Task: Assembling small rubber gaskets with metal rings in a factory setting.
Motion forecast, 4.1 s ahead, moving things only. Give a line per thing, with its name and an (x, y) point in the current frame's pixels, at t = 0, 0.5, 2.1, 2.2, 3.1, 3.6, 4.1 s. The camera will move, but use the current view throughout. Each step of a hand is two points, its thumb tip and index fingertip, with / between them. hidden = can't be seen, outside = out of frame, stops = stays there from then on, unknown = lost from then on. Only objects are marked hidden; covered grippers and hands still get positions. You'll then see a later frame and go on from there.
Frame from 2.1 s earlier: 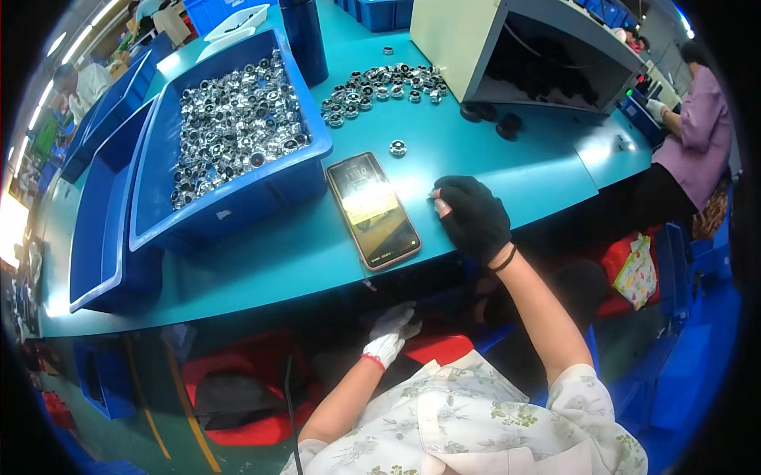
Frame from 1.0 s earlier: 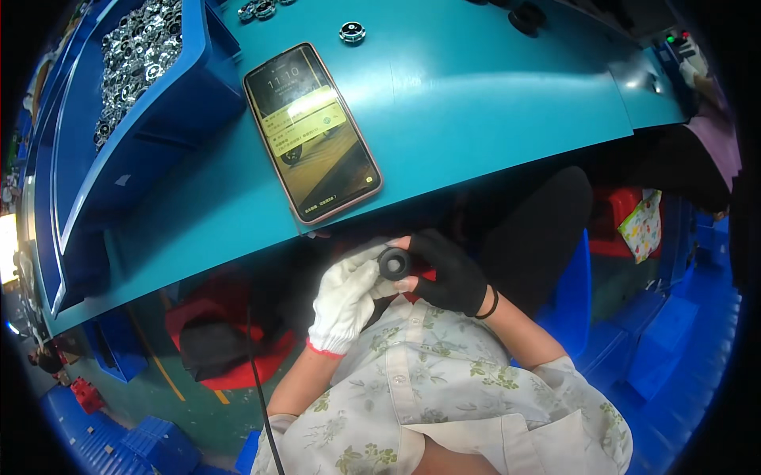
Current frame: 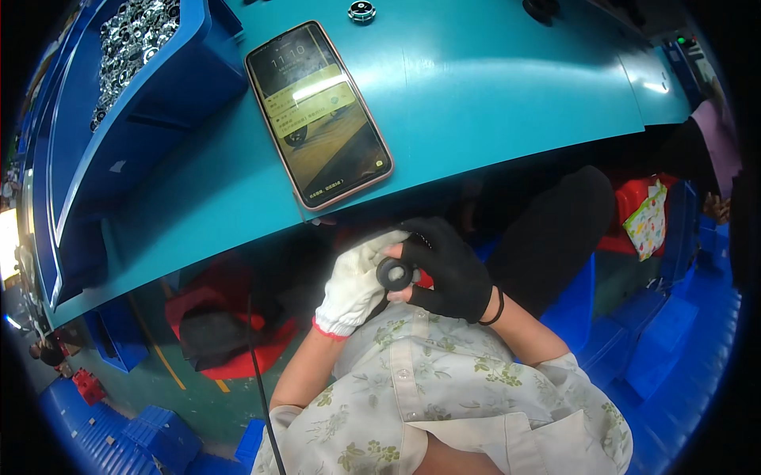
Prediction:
black rubber ring: (395, 274) (395, 272) (404, 246) (407, 250) (412, 261) (413, 260) (402, 241)
chrome metal hub: (361, 12) (361, 12) (463, 226) (460, 235) (419, 262) hidden hidden
left hand: (402, 269)/(406, 238) (396, 265)/(404, 238) (389, 255)/(396, 225) (394, 258)/(400, 227) (430, 277)/(408, 229) (421, 274)/(413, 241) (415, 253)/(417, 243)
right hand: (399, 297)/(393, 252) (400, 291)/(394, 250) (470, 244)/(468, 206) (467, 252)/(467, 216) (437, 275)/(422, 243) (430, 267)/(422, 245) (419, 262)/(415, 236)

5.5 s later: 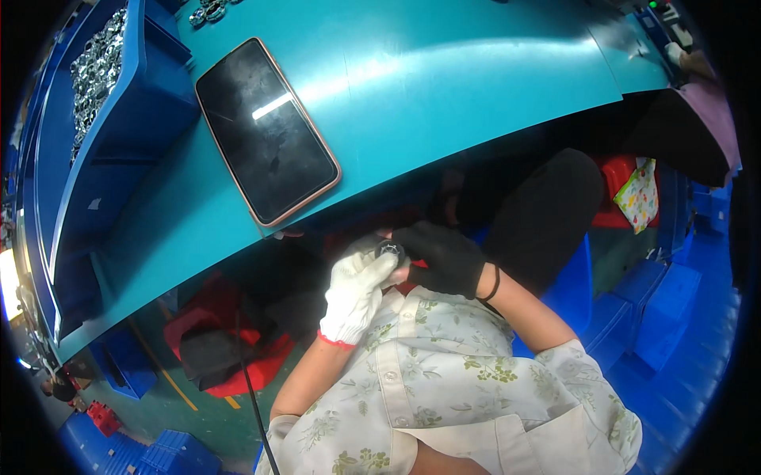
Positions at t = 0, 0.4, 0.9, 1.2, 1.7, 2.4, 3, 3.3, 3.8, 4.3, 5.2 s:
black rubber ring: (390, 253) (388, 253) (388, 252) (389, 258) (385, 257) (392, 251) (417, 248) (358, 162) (342, 309) hidden hidden
left hand: (389, 255)/(393, 249) (392, 260)/(389, 240) (391, 266)/(386, 242) (398, 268)/(392, 263) (394, 264)/(391, 261) (384, 265)/(378, 240) (400, 254)/(400, 243) (401, 250)/(394, 231) (414, 283)/(391, 240) (393, 261)/(389, 246) (467, 180)/(472, 119)
right hand: (401, 269)/(391, 238) (395, 271)/(390, 242) (398, 270)/(396, 235) (400, 274)/(393, 245) (395, 276)/(391, 247) (400, 258)/(394, 249) (420, 248)/(417, 234) (375, 163)/(361, 125) (359, 317)/(343, 298) (461, 254)/(442, 229) unknown

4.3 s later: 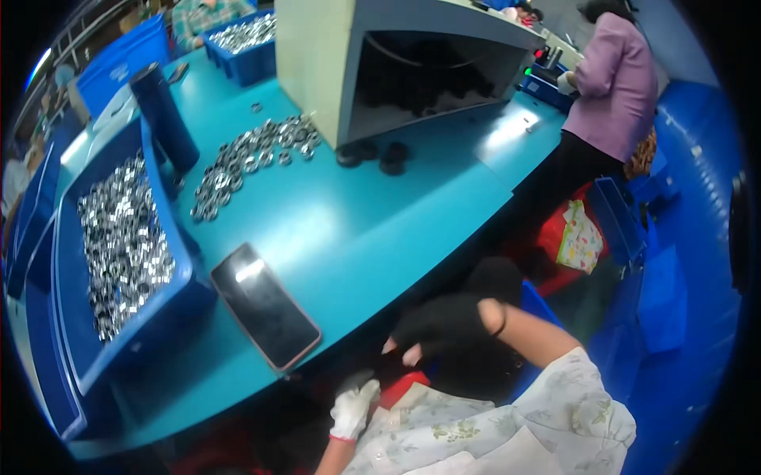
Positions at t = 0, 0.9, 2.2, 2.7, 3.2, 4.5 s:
bunch of black rubber rings: hidden (369, 92) (360, 131) (366, 137) (382, 141) (381, 151)
left hand: (375, 387)/(370, 377) (405, 314)/(396, 275) (396, 313)/(397, 268) (396, 309)/(398, 264) (401, 312)/(399, 264) (393, 314)/(372, 268)
right hand: (413, 361)/(397, 350) (343, 53)/(347, 45) (341, 101)/(345, 91) (381, 156)/(372, 144) (382, 100)/(387, 89) (399, 170)/(401, 142)

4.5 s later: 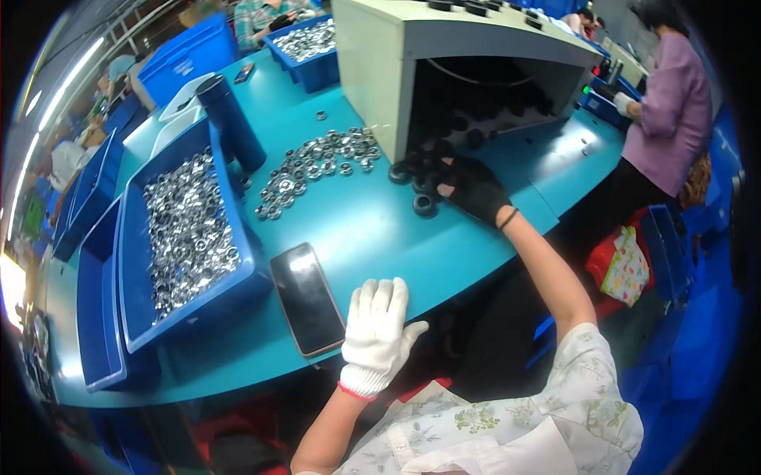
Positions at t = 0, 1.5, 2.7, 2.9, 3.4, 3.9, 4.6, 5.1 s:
black rubber ring: hidden hidden (432, 311) (417, 364) (403, 373) (398, 372) (387, 366) (388, 378)
chrome metal hub: hidden hidden (369, 237) (369, 237) (369, 237) (364, 222) (387, 365) (385, 379)
bunch of chrome metal hubs: (282, 190) (348, 199) (359, 194) stops
left hand: (420, 326)/(404, 285) (416, 329)/(403, 288) (403, 367)/(406, 351) (404, 371)/(411, 355) (392, 381)/(386, 363) (389, 374)/(395, 359) (377, 371)/(381, 356) (391, 385)/(383, 368)
right hand: (444, 190)/(447, 162) (345, 223)/(338, 202) (444, 326)/(431, 295) (430, 377)/(415, 350) (413, 386)/(405, 365) (379, 231)/(378, 217) (409, 372)/(401, 355) (402, 386)/(390, 368)

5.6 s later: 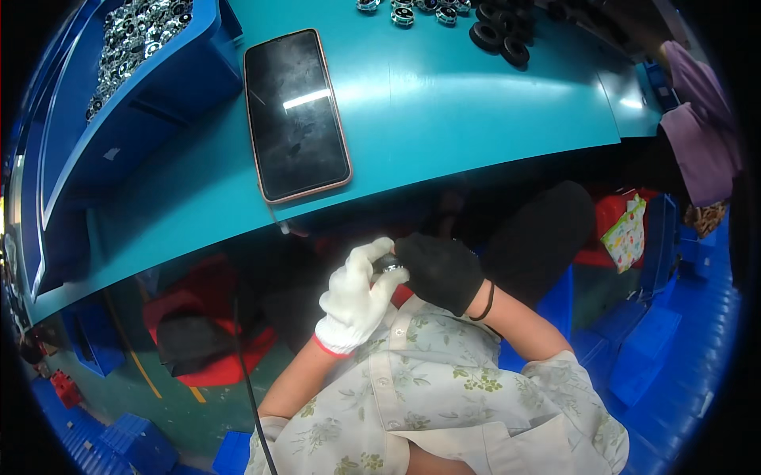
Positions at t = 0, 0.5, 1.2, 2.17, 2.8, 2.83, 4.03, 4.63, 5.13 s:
black rubber ring: (386, 265) (382, 266) (386, 256) (388, 258) (390, 255) (389, 257) (400, 256) (385, 223) hidden
chrome metal hub: (390, 268) (391, 262) (392, 254) (392, 257) (392, 255) (393, 256) (402, 253) (390, 221) hidden
left hand: (394, 278)/(384, 249) (393, 268)/(384, 248) (389, 261)/(392, 259) (396, 266)/(389, 270) (396, 267)/(397, 268) (395, 269)/(396, 269) (373, 266)/(376, 254) (381, 232)/(373, 210) (406, 252)/(400, 225)
right hand: (405, 270)/(400, 253) (393, 278)/(393, 260) (394, 276)/(393, 246) (395, 277)/(391, 244) (393, 276)/(396, 247) (393, 278)/(396, 247) (399, 276)/(397, 248) (445, 230)/(436, 237) (511, 78)/(518, 65)

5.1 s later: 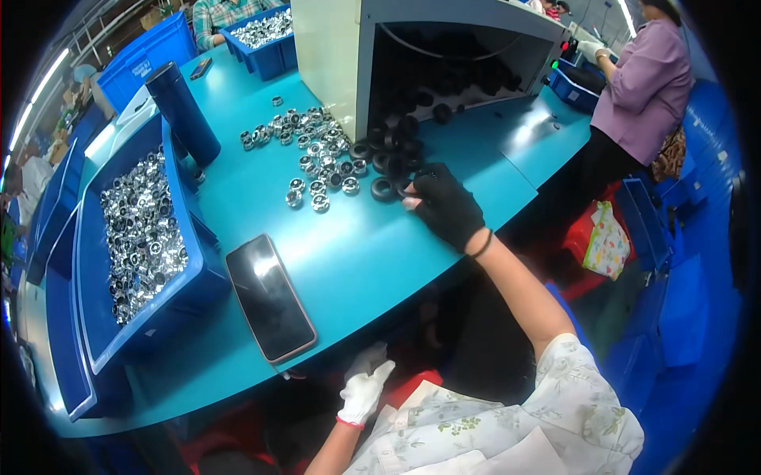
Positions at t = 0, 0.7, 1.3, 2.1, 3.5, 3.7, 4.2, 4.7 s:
black rubber ring: (408, 190) (386, 370) (395, 370) (373, 371) (375, 381) (373, 379) (379, 375) (371, 375)
chrome metal hub: (320, 204) (320, 204) (320, 204) (341, 248) (381, 382) (380, 380) (377, 377) (374, 374)
left hand: (392, 364)/(382, 345) (365, 384)/(368, 372) (383, 393)/(384, 372) (364, 376)/(369, 360) (379, 385)/(366, 364) (379, 380)/(368, 365) (379, 383)/(368, 363) (379, 379)/(379, 366)
right hand: (412, 207)/(414, 192) (401, 355)/(391, 361) (393, 385)/(382, 356) (351, 257)/(348, 243) (393, 383)/(381, 368) (389, 384)/(382, 371) (394, 378)/(381, 362) (386, 389)/(373, 366)

